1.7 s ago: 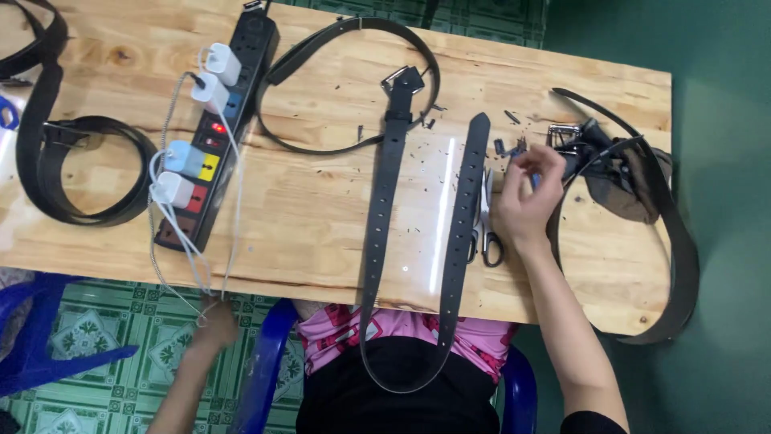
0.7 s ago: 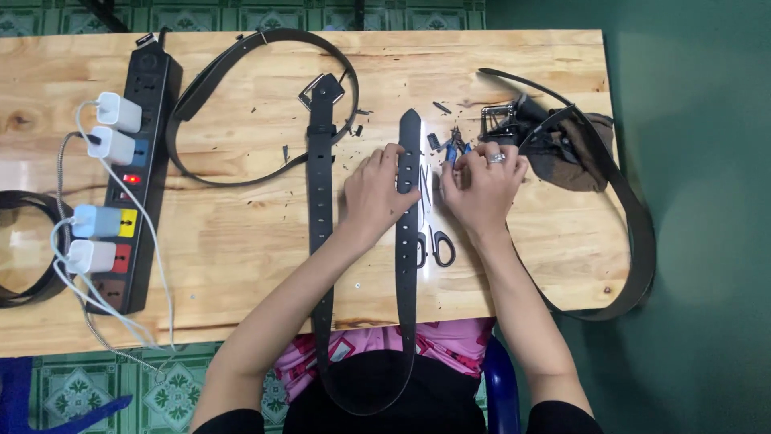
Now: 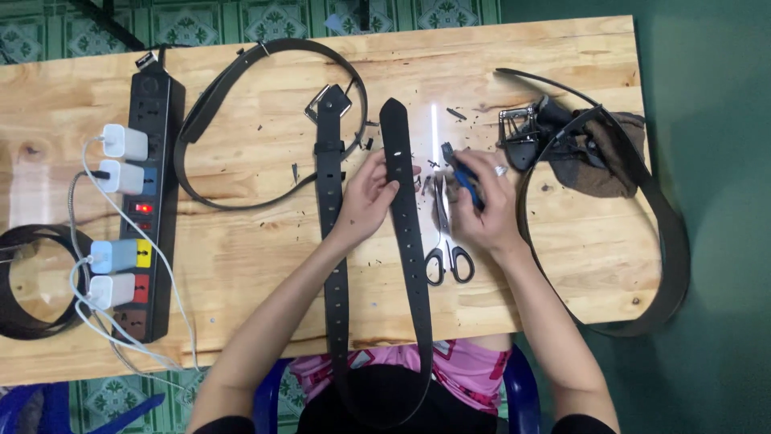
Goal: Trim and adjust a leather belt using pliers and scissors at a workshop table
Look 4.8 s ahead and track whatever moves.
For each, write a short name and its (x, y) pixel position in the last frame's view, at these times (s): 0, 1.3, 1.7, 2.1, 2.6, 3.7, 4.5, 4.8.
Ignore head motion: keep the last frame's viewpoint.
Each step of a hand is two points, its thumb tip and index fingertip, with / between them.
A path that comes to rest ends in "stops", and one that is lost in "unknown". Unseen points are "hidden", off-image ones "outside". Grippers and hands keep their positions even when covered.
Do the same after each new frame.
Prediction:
black leather belt with punched holes: (410, 235) (404, 236) (404, 240) (401, 238) (397, 238) (389, 243) (387, 253) (389, 253)
blue-handled cutting pliers: (463, 175) (410, 170) (408, 177) (412, 181) (414, 174) (415, 178) (423, 177) (420, 181)
left hand: (396, 182)/(396, 149) (394, 185)/(390, 162) (398, 191)/(393, 166) (394, 184)/(396, 162) (395, 184)/(400, 164) (395, 181)/(401, 167) (387, 193)/(387, 137) (388, 203)/(391, 142)
right hand: (458, 186)/(456, 155) (408, 185)/(421, 148) (407, 188)/(420, 156) (417, 193)/(420, 160) (410, 185)/(431, 183) (410, 186)/(436, 192) (423, 179)/(445, 191) (418, 186)/(437, 190)

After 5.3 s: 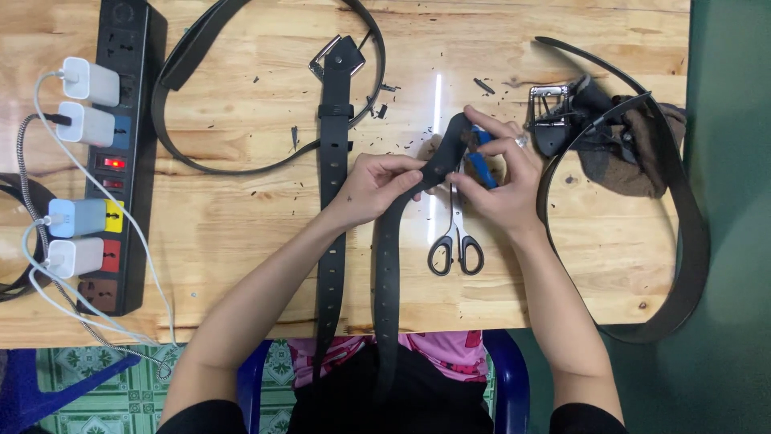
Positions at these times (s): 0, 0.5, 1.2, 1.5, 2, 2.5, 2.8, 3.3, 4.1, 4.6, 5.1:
blue-handled cutting pliers: (478, 157) (458, 164) (465, 155) (467, 165) (466, 168) (463, 170) (461, 167) (464, 170) (468, 169) (465, 171) (484, 170)
left hand: (420, 173)/(433, 164) (425, 182)/(420, 132) (414, 168)/(415, 144) (415, 160)/(422, 144) (406, 158)/(415, 146) (412, 160)/(416, 144) (407, 157)/(414, 143) (413, 160)/(419, 145) (412, 157)/(422, 143) (414, 160)/(421, 148) (408, 158)/(415, 149)
right hand: (436, 174)/(474, 158) (428, 185)/(456, 169) (459, 169)/(464, 171) (446, 175)/(474, 167) (448, 179)/(474, 171) (451, 175)/(475, 175) (446, 174)/(472, 178) (452, 175)/(481, 186) (448, 177)/(476, 180) (453, 177)/(478, 186) (464, 175)/(484, 187)

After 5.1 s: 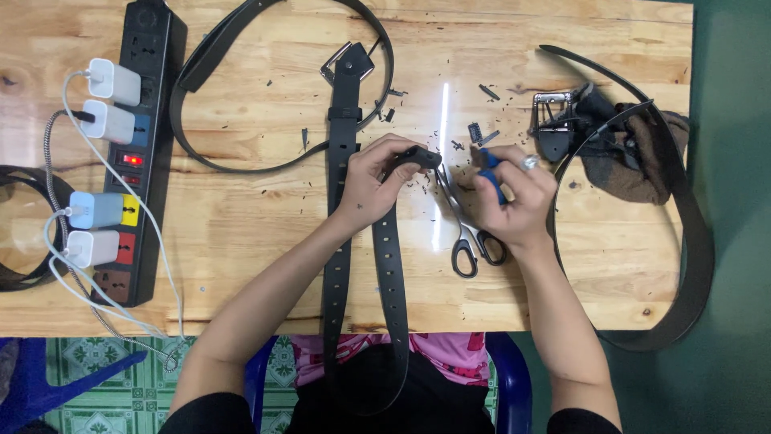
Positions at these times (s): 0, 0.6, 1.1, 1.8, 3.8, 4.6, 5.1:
blue-handled cutting pliers: (489, 172) (471, 173) (468, 176) (470, 174) (496, 170) (493, 152) (460, 176)
left hand: (414, 159)/(422, 151) (421, 160)/(431, 142) (423, 162)/(432, 147) (423, 160)/(432, 144) (413, 153)/(415, 126) (409, 153)/(413, 130) (414, 157)/(426, 137)
right hand: (469, 176)/(489, 189) (452, 179)/(481, 184) (456, 182)/(481, 189) (455, 181)/(476, 184) (728, 362)/(758, 361) (489, 184)/(503, 133) (454, 183)/(456, 141)

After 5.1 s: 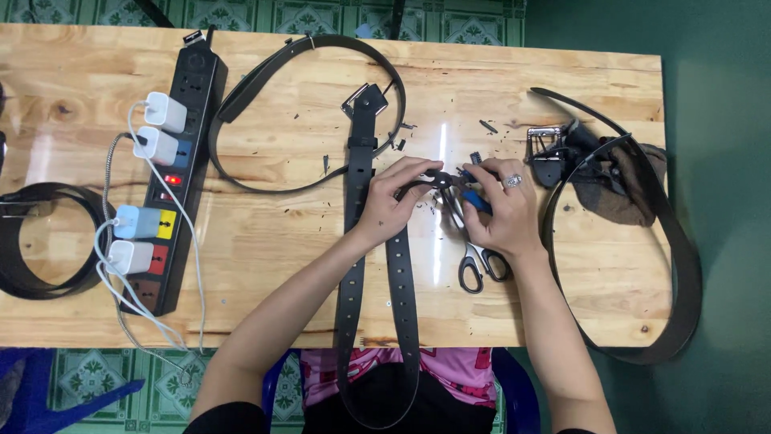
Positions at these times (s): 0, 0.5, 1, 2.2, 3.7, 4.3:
black leather belt with punched holes: (399, 259) (392, 265) (387, 270) (385, 268) (387, 264) (396, 258)
blue-handled cutting pliers: (471, 193) (468, 196) (473, 196) (458, 209) (451, 208) (464, 192)
left hand: (430, 178)/(441, 160) (430, 183)/(437, 163) (422, 191)/(430, 169) (419, 191)/(424, 165) (422, 182)/(423, 153) (429, 177)/(429, 149)
right hand: (465, 201)/(465, 164) (461, 206)/(463, 169) (476, 206)/(466, 177) (456, 212)/(450, 187) (447, 208)/(447, 180) (455, 193)/(465, 158)

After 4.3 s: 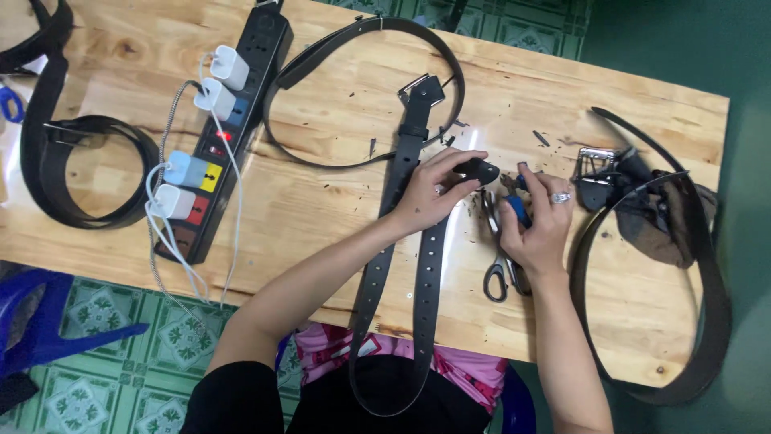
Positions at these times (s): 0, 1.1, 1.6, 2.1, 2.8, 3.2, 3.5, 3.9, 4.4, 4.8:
right hand: (504, 200)/(522, 166) (500, 202)/(507, 172) (497, 204)/(504, 174) (497, 203)/(505, 174) (499, 204)/(505, 174) (498, 203)/(505, 174) (497, 203)/(504, 174) (497, 204)/(505, 174) (497, 202)/(505, 175) (502, 200)/(518, 170)

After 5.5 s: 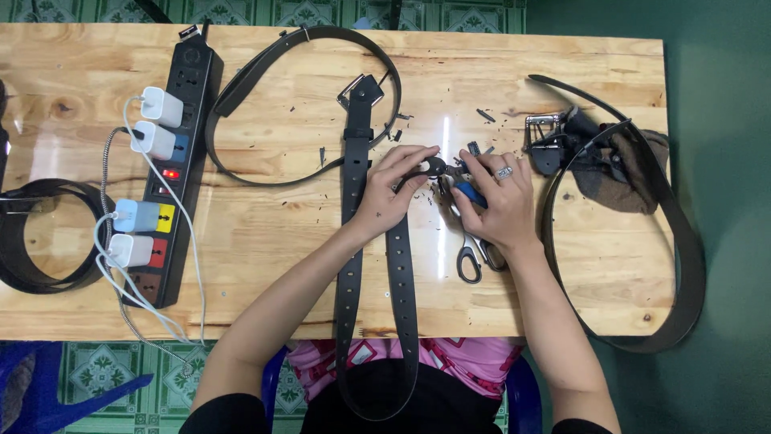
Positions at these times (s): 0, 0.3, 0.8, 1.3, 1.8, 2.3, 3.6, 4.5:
left hand: (427, 171)/(438, 149) (428, 175)/(439, 150) (424, 171)/(436, 141) (426, 173)/(441, 148) (425, 173)/(438, 145) (426, 174)/(432, 154) (426, 180)/(425, 158) (423, 179)/(423, 156)

